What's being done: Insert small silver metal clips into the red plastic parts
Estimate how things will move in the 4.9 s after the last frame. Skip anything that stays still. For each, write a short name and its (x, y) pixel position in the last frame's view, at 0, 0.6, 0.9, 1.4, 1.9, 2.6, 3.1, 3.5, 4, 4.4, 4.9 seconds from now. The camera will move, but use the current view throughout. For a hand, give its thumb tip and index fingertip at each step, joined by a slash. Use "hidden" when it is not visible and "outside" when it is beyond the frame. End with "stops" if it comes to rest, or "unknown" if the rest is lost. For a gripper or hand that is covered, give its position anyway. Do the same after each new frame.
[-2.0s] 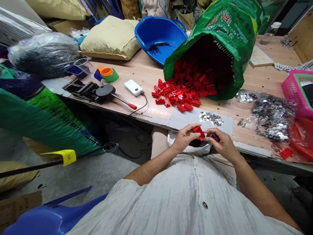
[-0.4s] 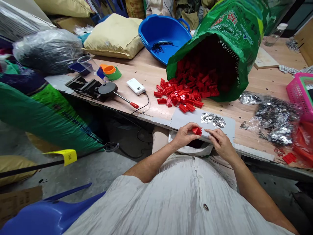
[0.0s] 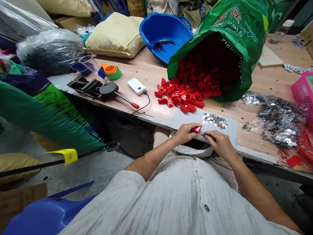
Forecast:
red plastic part: (197, 130) (197, 129) (197, 129) (197, 130) (197, 130) (199, 135) (193, 143) hidden hidden hidden hidden
small metal-tipped hand tool: (209, 136) (205, 135) (204, 135) (204, 135) (207, 136) (209, 139) (217, 136) hidden hidden hidden hidden
left hand: (200, 135)/(203, 128) (200, 135)/(202, 128) (199, 134)/(202, 128) (199, 134)/(202, 129) (200, 135)/(201, 130) (197, 129)/(197, 133) (196, 139)/(191, 141) (194, 144)/(190, 139) (191, 144)/(188, 140) stops
right hand: (207, 136)/(203, 134) (206, 136)/(202, 134) (205, 136)/(201, 135) (205, 136)/(201, 135) (204, 136)/(201, 134) (205, 140)/(200, 132) (217, 137)/(212, 132) (252, 132)/(250, 126) (246, 135)/(244, 135) (254, 134)/(251, 131) (243, 129)/(242, 128)

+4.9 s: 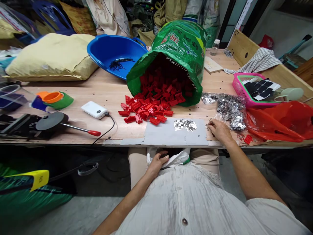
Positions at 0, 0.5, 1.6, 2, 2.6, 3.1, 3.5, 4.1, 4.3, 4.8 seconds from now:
red plastic part: (154, 121) (154, 121) (154, 121) (154, 121) (154, 121) (154, 124) (163, 133) (168, 142) (169, 143) (171, 146)
small metal-tipped hand tool: hidden hidden hidden hidden (197, 134) (198, 137) (198, 135) (183, 140) (184, 140) (186, 143)
left hand: (170, 156)/(168, 152) (170, 156)/(168, 152) (172, 158)/(170, 154) (172, 160)/(171, 155) (158, 126)/(153, 117) (156, 126)/(155, 122) (167, 139)/(159, 127) (162, 139)/(170, 136) (164, 140)/(170, 138) (173, 151)/(171, 138)
right hand: (210, 126)/(209, 125) (215, 122)/(212, 119) (214, 128)/(213, 127) (210, 124)/(208, 124) (199, 135)/(196, 133) (198, 137)/(197, 137) (196, 137)/(196, 136) (181, 141)/(180, 141) (181, 142)/(181, 142) (182, 145)/(182, 144)

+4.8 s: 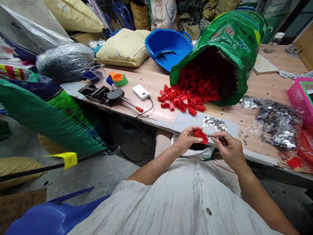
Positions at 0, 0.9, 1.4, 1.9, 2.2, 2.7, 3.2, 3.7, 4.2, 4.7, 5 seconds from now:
red plastic part: (201, 136) (202, 138) (204, 140) (204, 144) (204, 145) (199, 140) (195, 137) (196, 137) (195, 137) (194, 135) (194, 133)
small metal-tipped hand tool: (217, 138) (215, 140) (219, 137) (216, 141) (217, 140) (220, 133) hidden hidden hidden hidden (212, 131)
left hand: (203, 141)/(201, 130) (205, 142)/(205, 135) (207, 144)/(209, 137) (206, 146)/(209, 141) (208, 149)/(209, 142) (201, 144)/(198, 135) (197, 141)/(195, 132) (198, 140)/(196, 132) (197, 140)/(195, 132) (196, 138)/(194, 128) (195, 133)/(195, 124)
right hand: (213, 139)/(212, 138) (211, 140)/(206, 139) (210, 139)/(212, 138) (208, 142)/(209, 141) (210, 143)/(209, 141) (212, 133)/(211, 131) (213, 124)/(211, 124) (211, 124)/(211, 125) (212, 125)/(211, 126) (211, 125)/(210, 124) (206, 132)/(204, 131)

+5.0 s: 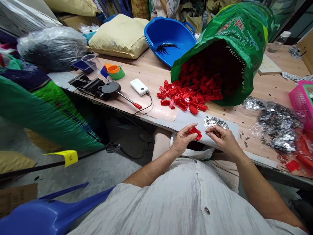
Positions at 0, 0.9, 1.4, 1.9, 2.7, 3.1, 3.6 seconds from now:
small metal-tipped hand tool: (215, 133) (214, 138) (208, 138) (206, 138) (204, 138) (208, 142) (208, 142)
left hand: (198, 135)/(197, 125) (201, 138)/(200, 128) (200, 138)/(202, 129) (200, 137)/(202, 130) (199, 138)/(201, 131) (200, 133)/(197, 132) (197, 131)/(198, 135)
right hand: (208, 133)/(206, 133) (208, 139)/(205, 131) (205, 138)/(202, 136) (205, 138)/(201, 137) (203, 138)/(200, 137) (206, 142)/(202, 133) (205, 141)/(200, 134)

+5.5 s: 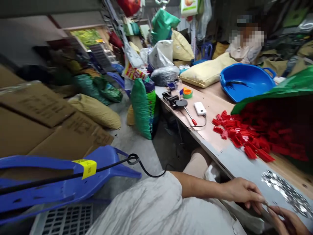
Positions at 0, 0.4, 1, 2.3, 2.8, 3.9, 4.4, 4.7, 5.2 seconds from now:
red plastic part: (250, 151) (250, 151) (250, 151) (267, 184) (268, 197) (265, 194) (265, 199) (265, 203) (265, 207)
small metal-tipped hand tool: hidden hidden hidden (297, 213) (294, 216) (297, 217) (298, 216) (292, 214) (291, 217)
left hand: (270, 204)/(263, 204) (272, 203)/(261, 201) (249, 171)/(251, 166) (270, 198)/(276, 177) (277, 206)/(275, 191) (277, 209)/(276, 196) (277, 212)/(278, 202) (278, 216)/(277, 207) (280, 229)/(276, 210)

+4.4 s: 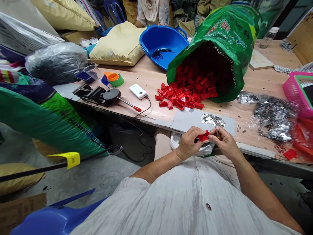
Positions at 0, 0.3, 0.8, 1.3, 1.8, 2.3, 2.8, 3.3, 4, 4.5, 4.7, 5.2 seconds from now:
red plastic part: (203, 136) (205, 139) (206, 141) (200, 137) (195, 131) (195, 128) (197, 128) (199, 130) (197, 129) stops
small metal-tipped hand tool: (218, 134) (216, 135) (216, 137) (218, 135) (215, 120) (218, 119) (211, 131) (213, 133) (208, 134) (204, 134) (202, 133) (209, 134)
left hand: (208, 140)/(207, 134) (210, 142)/(208, 137) (212, 149)/(208, 139) (204, 143)/(198, 134) (198, 135)/(194, 126) (197, 130)/(195, 121) (199, 129)/(198, 120) (200, 131)/(200, 122) (201, 134)/(204, 125) (201, 134)/(204, 127) (200, 133)/(203, 127) (202, 135)/(200, 127)
right hand: (209, 136)/(211, 136) (208, 137)/(212, 137) (211, 141)/(211, 138) (209, 137)/(207, 134) (213, 121)/(211, 121) (214, 121)/(213, 120) (204, 132)/(202, 133) (205, 134)/(204, 130) (206, 134)/(202, 133) (205, 134)/(201, 135) (204, 134)/(201, 135) (208, 136)/(204, 132)

